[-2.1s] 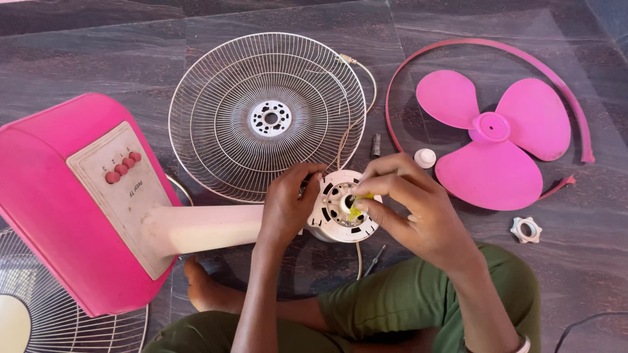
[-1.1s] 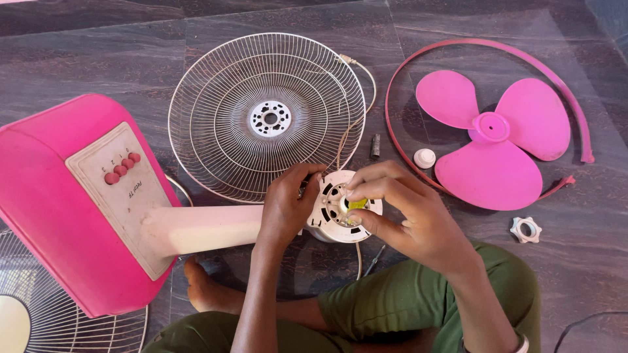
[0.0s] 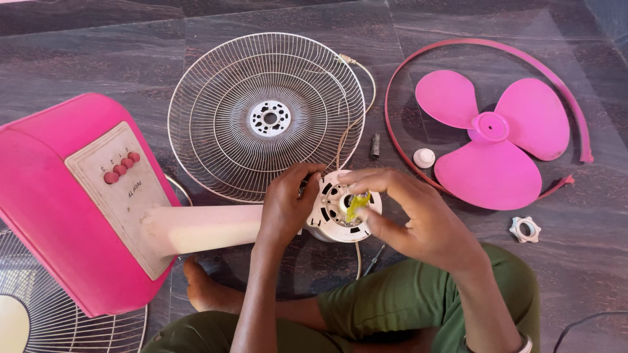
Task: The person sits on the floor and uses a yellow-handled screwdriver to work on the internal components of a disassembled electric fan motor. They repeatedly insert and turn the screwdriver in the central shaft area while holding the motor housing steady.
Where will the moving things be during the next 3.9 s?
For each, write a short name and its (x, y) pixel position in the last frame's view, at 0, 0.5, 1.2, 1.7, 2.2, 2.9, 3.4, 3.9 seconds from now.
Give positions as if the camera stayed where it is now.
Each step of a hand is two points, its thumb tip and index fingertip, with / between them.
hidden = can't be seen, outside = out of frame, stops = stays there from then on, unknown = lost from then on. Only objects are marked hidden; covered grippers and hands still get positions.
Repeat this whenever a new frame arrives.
yellow-handled screwdriver: (357, 205) (352, 201) (372, 180) (388, 190) (380, 199) (357, 222) (363, 221) hidden
left hand: (317, 177)/(320, 167) (319, 173)/(316, 167) (317, 172)/(314, 169) (313, 188)/(308, 183) (309, 187)/(304, 183) stops
right hand: (360, 216)/(354, 193) (360, 209)/(349, 181) (387, 185)/(388, 149) (395, 189)/(404, 164) (392, 197)/(402, 169) (368, 223)/(375, 196) (373, 220)/(375, 193) (340, 239)/(338, 227)

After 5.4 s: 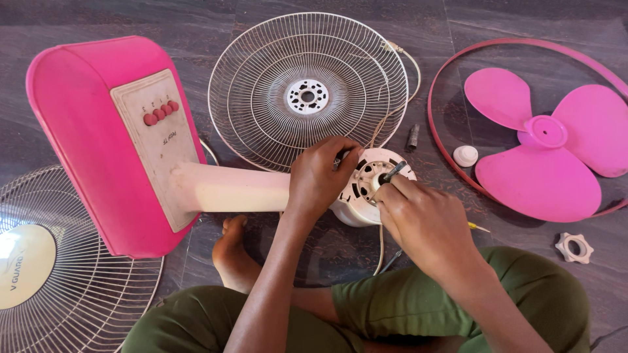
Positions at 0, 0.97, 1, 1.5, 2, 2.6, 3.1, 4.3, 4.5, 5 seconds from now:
yellow-handled screwdriver: (469, 225) (471, 222) (471, 221) (398, 213) (406, 183) (411, 175) (411, 174) (409, 179) (408, 174) (406, 179)
right hand: (382, 207)/(387, 205) (382, 207)/(384, 200) (381, 207)/(383, 200) (393, 211)/(382, 162) (417, 178)/(421, 146) (425, 166)/(428, 137) (423, 168)/(428, 139) (423, 175)/(422, 152) (426, 167)/(427, 146) (425, 170)/(423, 155)

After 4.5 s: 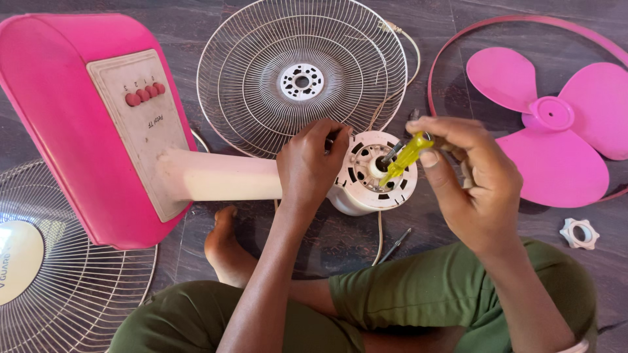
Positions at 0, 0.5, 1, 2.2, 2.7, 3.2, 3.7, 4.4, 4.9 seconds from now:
right hand: (424, 151)/(426, 128) (423, 154)/(420, 138) (412, 157)/(427, 122) (408, 155)/(439, 139) (409, 157)/(438, 135) (400, 164)/(420, 143) (416, 164)/(437, 140) (402, 163)/(418, 138) (395, 171)/(425, 148)

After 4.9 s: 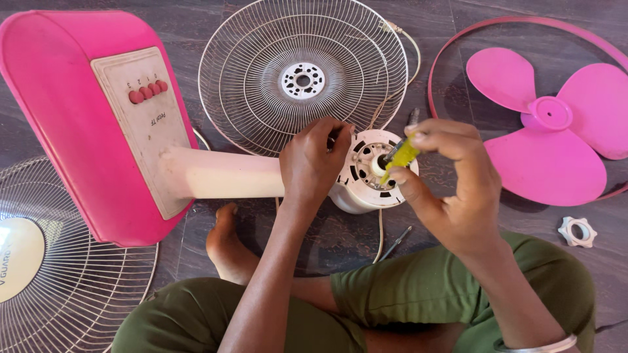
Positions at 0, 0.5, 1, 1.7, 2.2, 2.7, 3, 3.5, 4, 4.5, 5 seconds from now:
right hand: (397, 170)/(428, 147) (397, 165)/(416, 144) (404, 160)/(414, 139) (398, 162)/(414, 143) (391, 170)/(414, 149) (401, 165)/(417, 140) (408, 163)/(417, 146) (410, 158)/(425, 133) (400, 160)/(416, 139) (402, 162)/(414, 142) (407, 159)/(410, 142)

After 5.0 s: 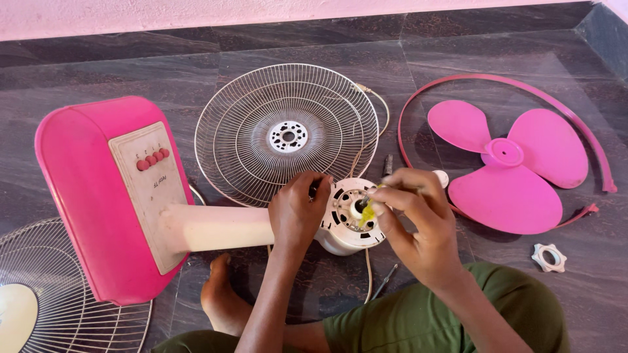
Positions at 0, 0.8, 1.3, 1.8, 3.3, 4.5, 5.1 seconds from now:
right hand: (376, 205)/(375, 191) (376, 211)/(392, 200) (379, 204)/(383, 193) (383, 197)/(387, 183) (363, 212)/(381, 194) (371, 208)/(383, 183) (369, 215)/(372, 190)

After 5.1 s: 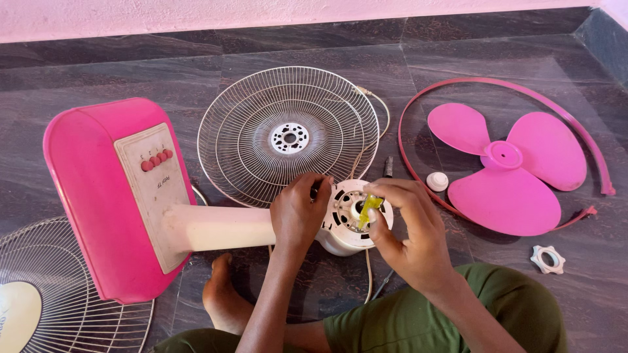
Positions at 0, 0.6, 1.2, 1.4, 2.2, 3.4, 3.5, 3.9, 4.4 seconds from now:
yellow-handled screwdriver: (369, 208) (374, 210) (374, 210) (383, 206) (370, 231) (363, 229) (363, 229) (361, 231) (354, 232)
right hand: (370, 215)/(373, 190) (369, 216)/(366, 192) (359, 224)/(366, 195) (363, 214)/(370, 189) (370, 236)/(360, 220) (365, 238)/(369, 224) (365, 239)/(366, 223) (370, 235)/(366, 226) (370, 231)/(365, 223)

